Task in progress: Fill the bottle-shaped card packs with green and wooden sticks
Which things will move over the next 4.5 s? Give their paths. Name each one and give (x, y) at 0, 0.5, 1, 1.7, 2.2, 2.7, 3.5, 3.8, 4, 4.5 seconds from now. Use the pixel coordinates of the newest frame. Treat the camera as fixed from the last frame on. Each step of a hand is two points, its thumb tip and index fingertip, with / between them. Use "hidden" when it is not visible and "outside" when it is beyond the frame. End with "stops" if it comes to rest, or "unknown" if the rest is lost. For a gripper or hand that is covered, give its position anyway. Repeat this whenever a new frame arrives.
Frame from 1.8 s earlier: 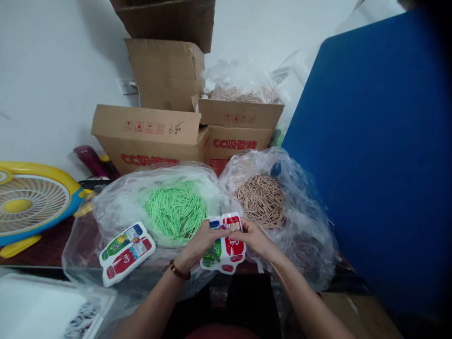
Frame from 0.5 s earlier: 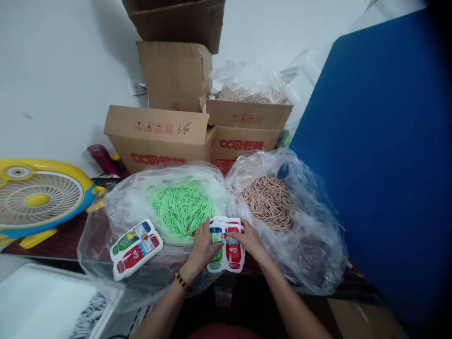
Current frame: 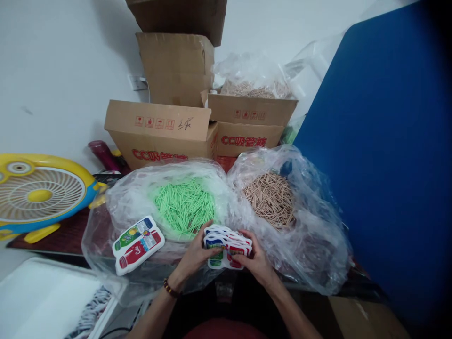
stack of filled cola packs: (227, 246) (243, 251) (245, 248) (217, 245) outside outside outside outside outside outside
left hand: (221, 249)/(213, 222) (239, 254)/(233, 236) (241, 255)/(236, 236) (193, 270)/(196, 275) (96, 331)/(109, 326) unknown
right hand: (234, 257)/(238, 234) (248, 261)/(252, 243) (245, 260)/(245, 242) (229, 254)/(227, 240) (128, 327)/(109, 328) (159, 314)/(148, 310) (182, 317)/(175, 311) (182, 316)/(176, 309) (184, 316)/(178, 309) (191, 314)/(184, 308)

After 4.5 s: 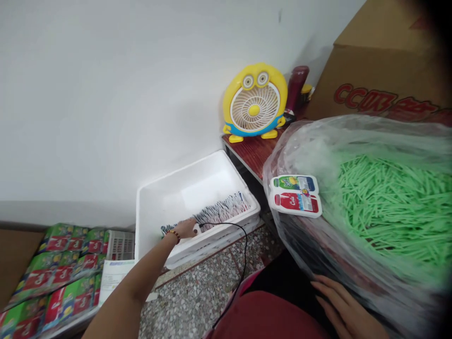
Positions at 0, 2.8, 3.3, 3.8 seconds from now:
white power bank with cable: (189, 233) (222, 214) stops
left hand: (197, 231)/(197, 226) (170, 221)/(175, 228) unknown

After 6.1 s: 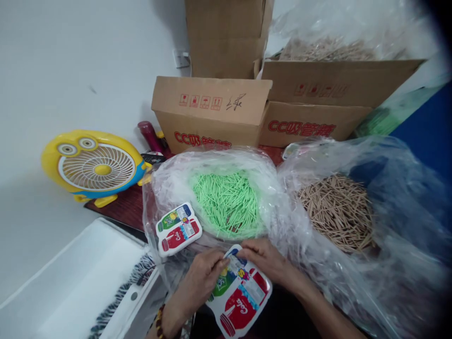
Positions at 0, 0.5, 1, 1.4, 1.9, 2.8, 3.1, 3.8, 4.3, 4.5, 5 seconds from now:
bottle-shaped cola pack: (239, 292) (242, 297) (240, 298) (244, 297) (244, 298) (240, 298) (238, 298) (239, 289) (240, 281) (242, 280) (243, 275)
bunch of green sticks: hidden hidden hidden hidden hidden (224, 228) (221, 226) (246, 216) (244, 220) (244, 224) (246, 226)
left hand: (227, 259)/(225, 273) (229, 268)/(226, 284) (228, 271)/(223, 286) (231, 272)/(228, 288) (231, 273)/(226, 289) (225, 274)/(222, 289) (224, 273)/(222, 288) (222, 261)/(220, 274) (223, 252)/(222, 265) (225, 250)/(223, 262) (225, 248)/(222, 261)
right hand: (239, 246)/(245, 258) (234, 215)/(235, 216) (236, 210)/(232, 209) (236, 210)/(234, 213) (234, 222)/(233, 224) (230, 229)/(222, 229) (225, 225)/(223, 228) (245, 209)/(244, 208) (249, 210)/(245, 208) (246, 217)/(241, 214) (245, 222)/(240, 220)

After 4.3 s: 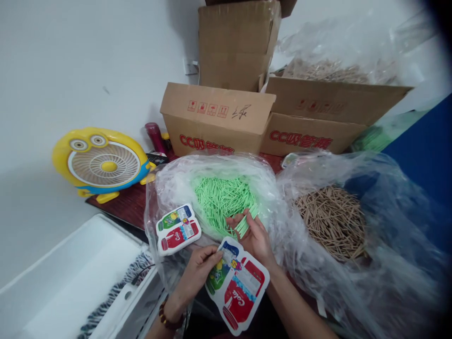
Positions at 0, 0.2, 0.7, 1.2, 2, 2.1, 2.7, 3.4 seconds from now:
bottle-shaped cola pack: (237, 284) (238, 283) (239, 278) (236, 270) (231, 239) (228, 238) (224, 230) (243, 239)
bunch of green sticks: (244, 223) (244, 227) (245, 228) (246, 228) (225, 217) (221, 217) (217, 218) (236, 228)
left hand: (222, 253)/(221, 266) (224, 251)/(222, 264) (224, 250)/(220, 262) (222, 244)/(219, 257) (215, 226)/(219, 227) (214, 225)/(218, 226) (206, 221)/(210, 222) (236, 234)/(236, 229)
right hand: (249, 214)/(246, 211) (247, 220)/(241, 218) (245, 225)/(240, 223) (244, 224)/(243, 222) (218, 204)/(212, 208) (217, 203)/(210, 208) (229, 205)/(226, 207) (245, 230)/(244, 230)

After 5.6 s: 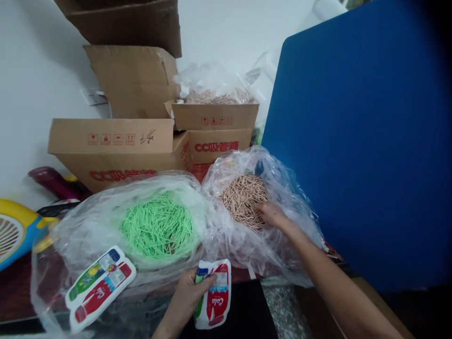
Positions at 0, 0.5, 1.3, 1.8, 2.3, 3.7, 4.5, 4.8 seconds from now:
bottle-shaped cola pack: (213, 294) (208, 298) (205, 293) (202, 290) (203, 285) (203, 292) (217, 272) (230, 258)
bunch of wooden sticks: hidden hidden hidden hidden hidden (249, 217) (256, 206) (257, 209)
left hand: (217, 275)/(213, 283) (213, 277)/(210, 285) (209, 274)/(208, 280) (206, 275)/(206, 281) (205, 275)/(206, 279) (206, 276)/(205, 283) (220, 257)/(219, 263) (234, 246)/(233, 251)
right hand: (262, 213)/(256, 213) (259, 217)/(256, 214) (254, 210)/(256, 212) (246, 224)/(246, 218) (251, 220)/(247, 219) (246, 213)/(246, 215) (254, 201)/(253, 202) (257, 203)/(255, 202)

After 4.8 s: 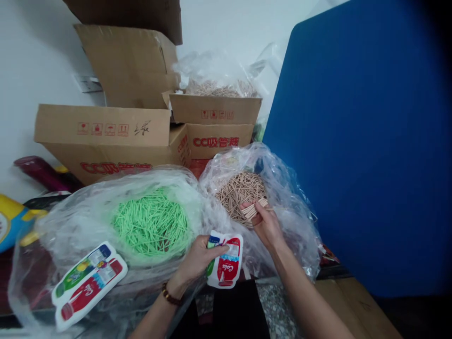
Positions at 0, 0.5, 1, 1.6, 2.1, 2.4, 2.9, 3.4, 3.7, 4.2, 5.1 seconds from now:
bottle-shaped cola pack: (224, 260) (230, 257) (230, 252) (230, 229) (220, 227) (217, 233) (204, 245) (203, 274) (211, 243) (206, 253) (203, 251)
bottle-shaped cola pack: (89, 283) (89, 283) (89, 283) (89, 283) (89, 283) (89, 283) (89, 283) (89, 283) (89, 283) (82, 288) (72, 286)
bunch of wooden sticks: (254, 209) (248, 221) (249, 222) (239, 218) (227, 217) (226, 222) (212, 233) (211, 261) (218, 231) (215, 234) (208, 239)
left hand: (228, 248)/(228, 252) (235, 246)/(235, 247) (235, 243)/(235, 242) (235, 220)/(234, 220) (224, 217)/(223, 217) (217, 221)/(214, 215) (212, 232)/(211, 227) (209, 257)/(208, 250) (195, 244)/(191, 225) (106, 269)/(108, 261) (61, 270)/(59, 275)
right hand: (254, 204)/(252, 202) (248, 215)/(247, 212) (249, 218)/(245, 218) (242, 202)/(230, 202) (234, 221)/(228, 211) (222, 232)/(221, 221) (215, 240)/(217, 232) (216, 257)/(213, 251) (222, 231)/(224, 234) (214, 240)/(213, 235) (163, 258)/(160, 263)

